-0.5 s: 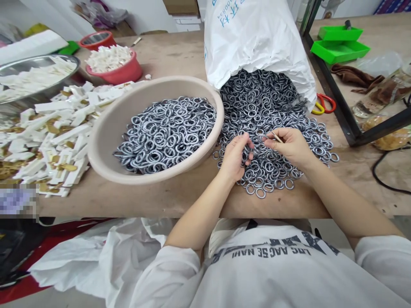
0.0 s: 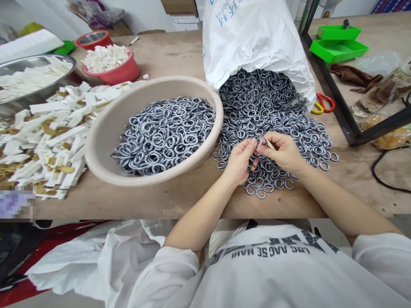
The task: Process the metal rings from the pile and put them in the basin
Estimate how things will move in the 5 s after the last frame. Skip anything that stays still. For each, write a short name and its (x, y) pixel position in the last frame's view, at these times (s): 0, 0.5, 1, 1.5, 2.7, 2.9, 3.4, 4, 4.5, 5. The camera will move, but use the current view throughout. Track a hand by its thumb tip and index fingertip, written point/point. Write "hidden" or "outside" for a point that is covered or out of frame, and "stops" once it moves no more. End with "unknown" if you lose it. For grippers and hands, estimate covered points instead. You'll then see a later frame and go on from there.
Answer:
small white-handled knife: (270, 145) (269, 149) (267, 152) (266, 154) (266, 143) (273, 139) (281, 139) (266, 148) (268, 143) (269, 139)
handful of gray metal rings: (254, 154) (252, 156) (258, 161) (238, 151) (157, 115) hidden hidden hidden hidden hidden
handful of gray metal rings: hidden hidden hidden hidden hidden hidden (266, 145) (255, 147) (262, 149) (239, 143)
left hand: (259, 139)/(258, 148) (257, 138)/(255, 148) (262, 141)/(257, 153) (241, 135)/(239, 143) (169, 112)/(159, 116) (179, 115)/(171, 111) (265, 135)/(264, 146) (258, 136)/(255, 148) (263, 139)/(259, 152) (237, 134)/(242, 132)
right hand: (259, 153)/(262, 149) (258, 151)/(265, 151) (270, 128)/(274, 143) (262, 157)/(267, 157) (264, 146)/(266, 145) (263, 144)/(268, 143) (265, 144)/(271, 144) (259, 152)/(268, 154) (273, 127)/(277, 140) (261, 141)/(265, 142)

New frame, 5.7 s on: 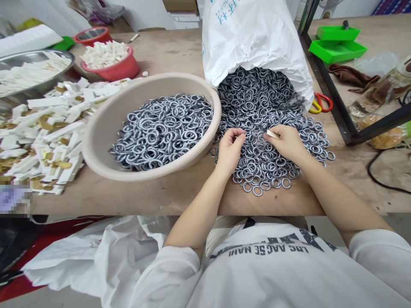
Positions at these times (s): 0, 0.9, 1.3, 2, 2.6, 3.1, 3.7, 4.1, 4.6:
small white-handled knife: (272, 133) (261, 145) (262, 133) (269, 134) (271, 134) (266, 136) (260, 144) (259, 148) (271, 135)
handful of gray metal rings: (236, 139) (252, 146) (237, 137) (253, 140) (254, 144) (255, 153) (251, 150) (239, 144) (237, 147)
left hand: (245, 134)/(246, 134) (252, 136)/(251, 147) (239, 126)/(243, 133) (256, 137)/(256, 144) (255, 134)/(257, 145) (258, 136)/(257, 147) (256, 135)/(252, 147) (241, 128)/(242, 135) (239, 131)/(244, 138)
right hand: (264, 136)/(268, 141) (254, 151)/(265, 157) (255, 134)/(259, 135) (258, 132)/(260, 138) (255, 135)/(258, 138) (256, 136)/(253, 138) (256, 141)/(262, 149) (255, 150)/(262, 149) (262, 139)/(264, 143)

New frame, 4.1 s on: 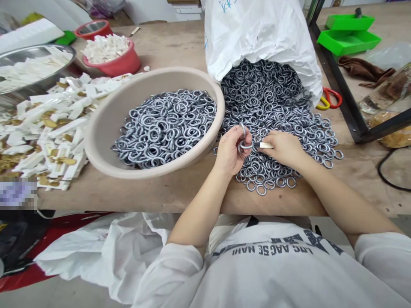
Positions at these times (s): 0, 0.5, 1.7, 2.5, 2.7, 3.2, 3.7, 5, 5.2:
small white-handled knife: (264, 145) (276, 132) (273, 133) (267, 125) (265, 122) (270, 138) (260, 142) (274, 131) (274, 137)
handful of gray metal rings: (243, 142) (241, 144) (257, 148) (246, 138) (236, 141) (256, 147) (252, 148) (247, 144) (255, 142)
left hand: (246, 125)/(246, 133) (244, 128)/(248, 136) (263, 134)/(259, 148) (249, 131)/(252, 129) (238, 128)/(242, 130) (261, 131)/(261, 144) (252, 126)/(253, 143) (256, 129)/(255, 138) (262, 133)/(260, 142)
right hand: (260, 148)/(266, 147) (267, 137)/(269, 141) (263, 136)/(266, 140) (261, 129)/(266, 126) (260, 127)/(263, 126) (257, 143)/(258, 134) (255, 145)/(261, 151) (259, 137)/(266, 139) (255, 148)/(266, 142)

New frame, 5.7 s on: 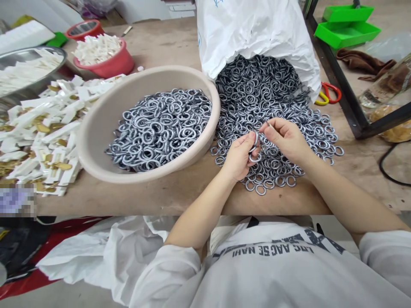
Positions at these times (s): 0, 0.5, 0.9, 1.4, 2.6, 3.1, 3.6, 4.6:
small white-handled knife: (270, 127) (257, 123) (251, 121) (268, 134) hidden (243, 121) (277, 128) (263, 139)
handful of gray metal rings: (254, 149) (257, 152) (234, 138) (249, 141) (147, 104) hidden hidden hidden
handful of gray metal rings: hidden hidden hidden hidden hidden hidden (263, 135) (240, 128)
left hand: (258, 130)/(257, 144) (261, 133)/(259, 146) (233, 123)/(239, 124) (260, 133)/(258, 142) (158, 104)/(160, 104) (205, 132)/(213, 127) (264, 124)/(262, 143) (241, 120)/(246, 122)
right hand: (261, 134)/(262, 137) (267, 125)/(273, 137) (251, 123)/(252, 121) (254, 141)/(263, 139) (202, 105)/(216, 111) (237, 127)/(243, 130) (265, 129)/(268, 137) (260, 142)/(265, 140)

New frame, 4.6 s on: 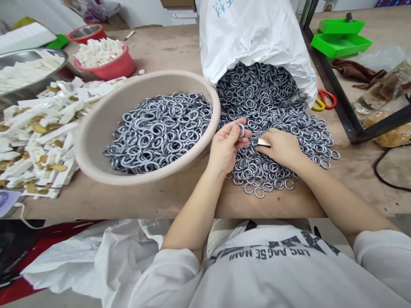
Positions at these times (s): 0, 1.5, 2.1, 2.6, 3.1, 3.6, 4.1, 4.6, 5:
small white-handled knife: (262, 142) (260, 145) (260, 140) (269, 137) (269, 136) (267, 140) (270, 137) stops
handful of gray metal rings: (240, 131) (252, 144) (238, 134) (256, 143) (260, 146) (256, 147) (256, 146) (259, 146) (259, 153)
left hand: (241, 123)/(246, 125) (254, 129)/(250, 147) (238, 125)/(242, 123) (256, 131)/(258, 141) (262, 135)/(259, 148) (258, 136)/(257, 151) (259, 134)/(258, 149) (258, 134)/(262, 140) (263, 137)/(264, 147)
right hand: (259, 145)/(264, 143) (252, 147)/(264, 155) (257, 142)/(261, 141) (257, 139)/(260, 142) (260, 136)/(260, 139) (261, 145)/(266, 148) (272, 132)/(277, 141) (263, 137)/(268, 147) (266, 133)/(265, 148)

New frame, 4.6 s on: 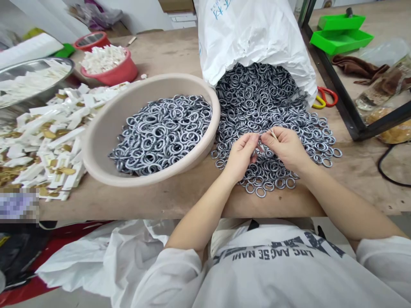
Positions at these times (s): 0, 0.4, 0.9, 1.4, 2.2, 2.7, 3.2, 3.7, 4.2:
small white-handled knife: (273, 133) (271, 135) (267, 142) (264, 147) (259, 118) (268, 138) (262, 144) (264, 129) (265, 116)
handful of gray metal rings: (258, 145) (259, 153) (253, 148) (251, 152) (235, 143) (255, 144) (253, 147) (253, 146) (233, 142)
left hand: (257, 134)/(261, 139) (262, 137)/(264, 147) (255, 137)/(256, 143) (256, 139)/(256, 146) (236, 123)/(241, 134) (258, 135)/(258, 146) (256, 135)/(252, 146) (257, 135)/(259, 143) (241, 126)/(239, 134)
right hand: (261, 136)/(268, 146) (265, 133)/(265, 148) (257, 147)/(267, 151) (256, 151)/(266, 157) (252, 124)/(255, 126) (256, 146)/(257, 135) (257, 149)/(266, 154) (262, 123)/(267, 128) (254, 121)/(261, 126)

